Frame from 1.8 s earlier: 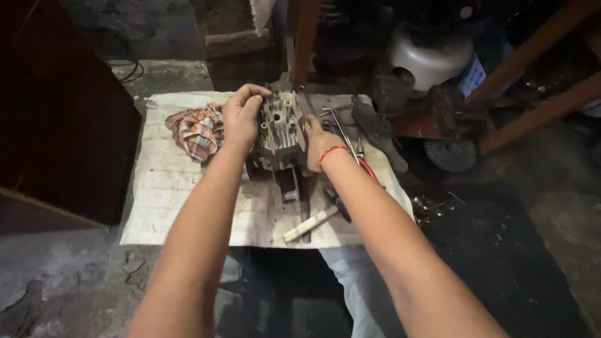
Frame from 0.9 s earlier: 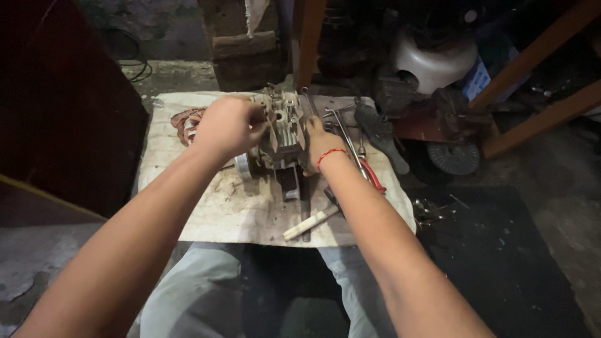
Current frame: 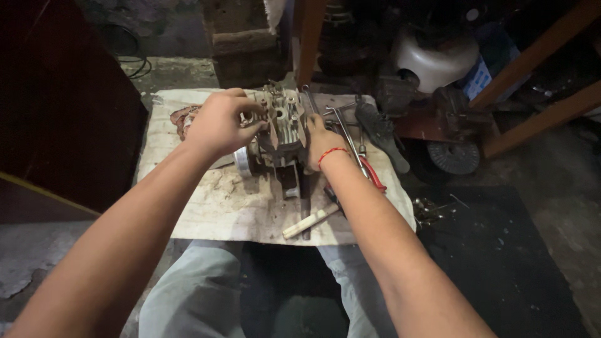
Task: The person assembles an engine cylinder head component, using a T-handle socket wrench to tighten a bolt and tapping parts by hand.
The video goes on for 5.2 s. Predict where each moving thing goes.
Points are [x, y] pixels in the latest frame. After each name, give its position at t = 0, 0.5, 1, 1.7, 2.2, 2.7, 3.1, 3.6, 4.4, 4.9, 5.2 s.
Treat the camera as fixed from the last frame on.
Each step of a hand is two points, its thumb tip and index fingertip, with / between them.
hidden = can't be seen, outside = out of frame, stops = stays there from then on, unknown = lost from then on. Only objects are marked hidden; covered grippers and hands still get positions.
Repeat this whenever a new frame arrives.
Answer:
right hand: [315, 161]/[309, 114] [307, 175]/[309, 116] stops

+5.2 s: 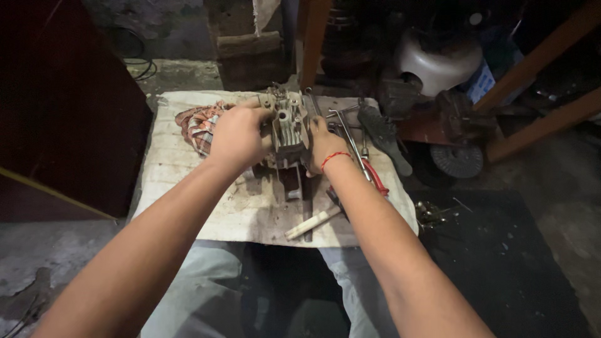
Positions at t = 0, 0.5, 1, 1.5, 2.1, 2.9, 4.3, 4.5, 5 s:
left hand: [265, 135]/[271, 116] [269, 126]/[264, 123] [264, 129]/[273, 117] [257, 127]/[258, 123] [256, 132]/[254, 125] [305, 101]/[291, 93] [302, 103]/[291, 96] [302, 101]/[292, 93] [303, 97]/[291, 89]

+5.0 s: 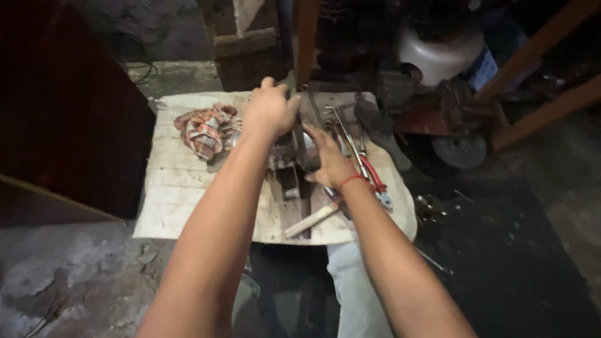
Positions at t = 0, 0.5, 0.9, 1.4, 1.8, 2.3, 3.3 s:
T-handle socket wrench: [347, 135] [347, 135] [346, 133] [380, 32] [305, 28] [291, 35] [274, 38]
left hand: [298, 96]/[287, 88] [300, 96]/[288, 94] [301, 95]/[288, 95] [288, 92]/[290, 87] [275, 96]/[278, 73] [278, 94]/[281, 80] [280, 95]/[280, 80]
right hand: [302, 180]/[302, 122] [350, 151]/[356, 139] [360, 144]/[363, 139] [340, 58]/[338, 55] [303, 48]/[299, 47] [294, 81]/[289, 79] [289, 96]/[300, 84]

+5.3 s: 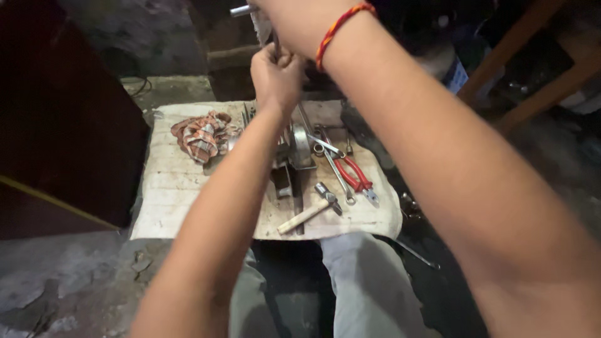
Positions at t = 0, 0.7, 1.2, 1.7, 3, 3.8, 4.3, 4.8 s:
T-handle socket wrench: [276, 45] [280, 42] [281, 44] [282, 45] [282, 54] [283, 56] [277, 56] [278, 59]
left hand: [303, 52]/[294, 61] [296, 67]/[285, 71] [302, 74]/[281, 74] [303, 81]/[280, 78] [302, 88]/[279, 85] [303, 91]/[282, 88] [300, 90]/[276, 87] [300, 93]/[276, 91]
right hand: [278, 21]/[275, 14] [282, 4]/[273, 5] unknown

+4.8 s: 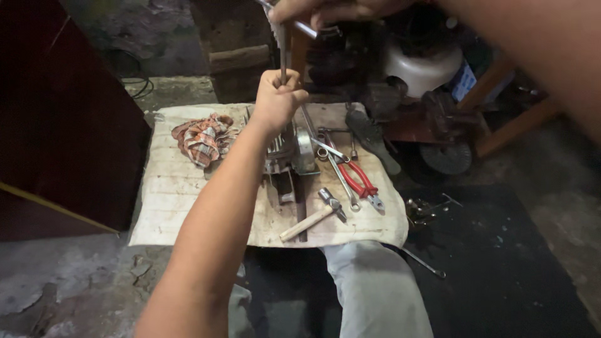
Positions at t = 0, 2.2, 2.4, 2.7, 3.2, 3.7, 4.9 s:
T-handle socket wrench: [284, 60] [288, 41] [288, 40] [293, 47] [292, 46] [286, 46] [273, 51]
left hand: [306, 95]/[282, 93] [304, 43]/[300, 40] [310, 49]/[309, 49] [316, 69]/[294, 72] [315, 74]/[290, 77] [312, 73]/[287, 78] [306, 80]/[287, 79]
right hand: [299, 32]/[285, 32] [290, 30]/[275, 17] [307, 34]/[280, 14] [280, 17]/[291, 13] [315, 32]/[283, 16] [284, 33]/[285, 13] outside/[259, 29]

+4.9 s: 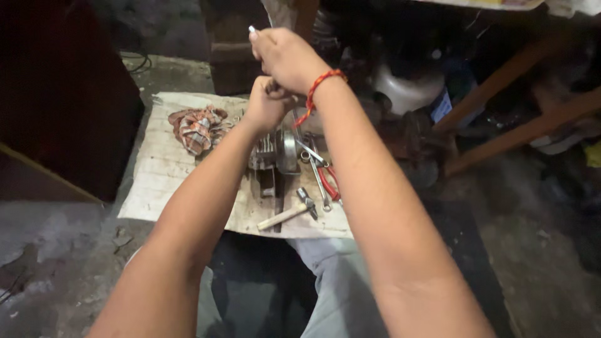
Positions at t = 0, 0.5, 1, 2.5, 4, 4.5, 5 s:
T-handle socket wrench: [271, 75] [274, 71] [270, 64] [284, 74] [279, 78] [280, 81] [285, 85]
right hand: [252, 32]/[262, 59] [267, 25]/[263, 45] [269, 18]/[253, 20] [269, 33]/[279, 30] [271, 37]/[271, 31] unknown

